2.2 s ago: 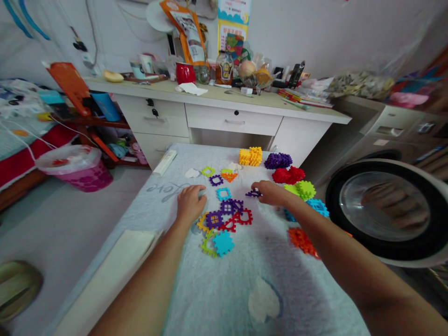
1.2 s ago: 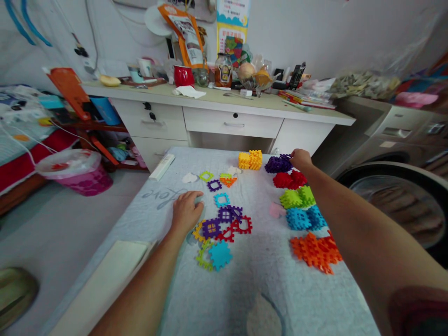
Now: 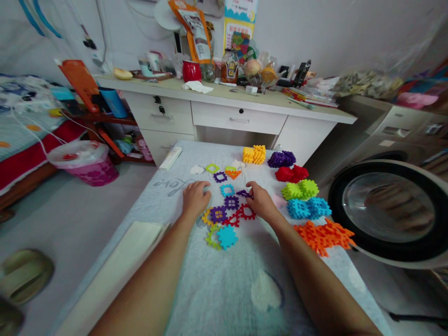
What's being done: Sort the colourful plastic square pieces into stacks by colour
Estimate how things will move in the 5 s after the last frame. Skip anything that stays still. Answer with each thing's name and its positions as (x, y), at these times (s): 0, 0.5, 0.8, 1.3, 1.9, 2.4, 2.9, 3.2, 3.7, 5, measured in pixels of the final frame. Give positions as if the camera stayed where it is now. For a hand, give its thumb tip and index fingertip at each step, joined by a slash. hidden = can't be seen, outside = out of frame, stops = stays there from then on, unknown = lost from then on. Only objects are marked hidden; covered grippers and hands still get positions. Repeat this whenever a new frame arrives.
purple triangle piece: (244, 193) (247, 195) (247, 194) (281, 153) hidden hidden hidden hidden hidden hidden
purple window square piece: (232, 203) (232, 203) (232, 203) (232, 203) (232, 203) (232, 203) (230, 199) (247, 190) (252, 192) hidden
right hand: (250, 199)/(245, 188) (251, 200)/(250, 195) (254, 199)/(253, 199) (286, 158)/(284, 157) (287, 154)/(287, 153) (243, 197)/(240, 191) (233, 205)/(231, 202) (254, 187)/(249, 189) (252, 197)/(255, 188) (292, 154)/(290, 148)

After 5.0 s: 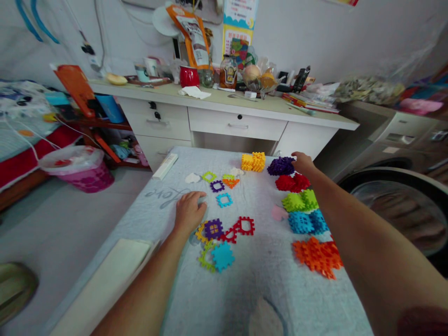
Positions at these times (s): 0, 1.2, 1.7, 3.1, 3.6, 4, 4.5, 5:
purple window square piece: (214, 229) (232, 205) (241, 200) hidden hidden hidden hidden hidden
yellow square frame piece: (203, 233) (203, 233) (203, 233) (203, 233) (203, 234) (207, 219) (204, 219) (242, 194)
solid blue square piece: (223, 256) (223, 256) (223, 256) (223, 256) (219, 256) (229, 220) (231, 223) (234, 226)
lime green square frame piece: (209, 256) (209, 256) (209, 256) (209, 256) (209, 256) (224, 217) (225, 216) (226, 214)
left hand: (203, 203)/(206, 197) (203, 203)/(206, 197) (203, 203)/(206, 196) (203, 203)/(206, 196) (202, 203)/(206, 196) (203, 204)/(206, 196) (198, 194)/(204, 193) unknown
right hand: (293, 162)/(291, 155) (235, 214)/(232, 200) (242, 208)/(241, 195) (275, 166)/(272, 158) (202, 281)/(203, 236) (218, 228)/(217, 208) (206, 224)/(204, 218) (244, 193)/(242, 187)

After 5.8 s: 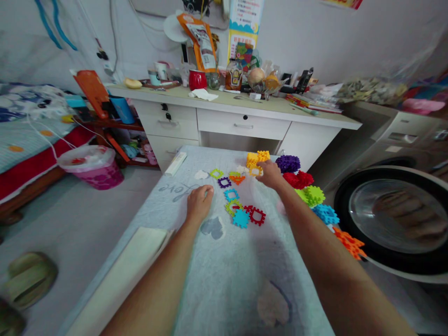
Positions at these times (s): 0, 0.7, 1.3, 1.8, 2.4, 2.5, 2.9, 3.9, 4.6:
yellow square frame piece: (255, 171) (257, 156) hidden hidden hidden hidden hidden hidden hidden
orange triangle piece: (237, 179) (237, 179) (237, 180) (244, 186) (273, 217) (286, 219) (338, 236) hidden hidden
right hand: (257, 177)/(257, 166) (258, 157)/(255, 152) (242, 181)/(240, 179) (252, 187)/(248, 187) (285, 219)/(279, 217) (300, 222)/(294, 221) (344, 236)/(338, 237) (311, 229)/(305, 225) (265, 216)/(262, 221)

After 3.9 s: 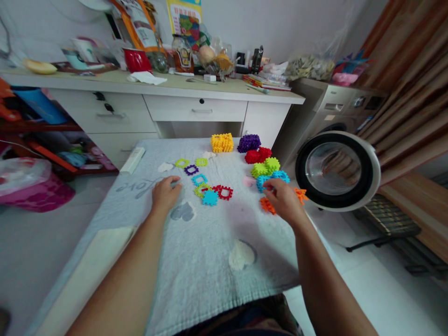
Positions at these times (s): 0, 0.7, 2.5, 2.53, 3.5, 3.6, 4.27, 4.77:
solid blue square piece: (210, 198) (210, 198) (210, 198) (210, 198) (217, 189) (230, 181) hidden hidden
right hand: (266, 191)/(261, 189) (231, 190)/(229, 196) unknown

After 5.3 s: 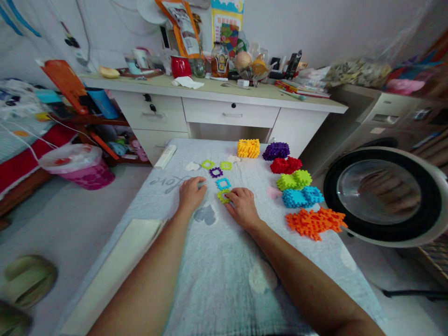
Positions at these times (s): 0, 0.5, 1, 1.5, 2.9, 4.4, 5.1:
lime green square frame piece: (225, 196) (238, 194) (240, 199) (281, 179) hidden hidden hidden
right hand: (225, 204)/(224, 197) (241, 192)/(239, 183) (246, 210)/(236, 193) (283, 183)/(273, 169) (245, 194)/(242, 195) (262, 161)/(261, 160) (227, 196)/(225, 186)

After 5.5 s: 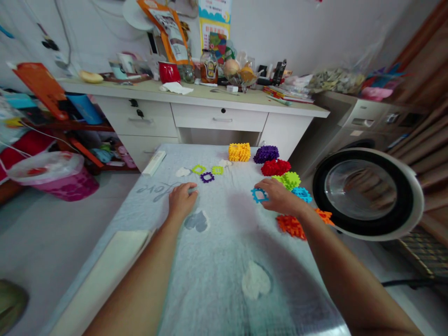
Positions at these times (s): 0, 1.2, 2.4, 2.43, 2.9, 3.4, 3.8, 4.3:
lime green window square piece: (217, 170) (217, 170) (231, 182) (232, 183) (276, 175) hidden hidden hidden
purple square frame piece: (206, 177) (206, 177) (206, 177) (206, 177) (206, 177) (206, 177) (207, 177) (217, 175)
right hand: (264, 202)/(254, 190) (232, 185)/(226, 177) (231, 188)/(231, 180) (232, 188)/(231, 179) (277, 180)/(268, 173) (267, 179)/(260, 172) (212, 184)/(207, 172) (219, 182)/(215, 171)

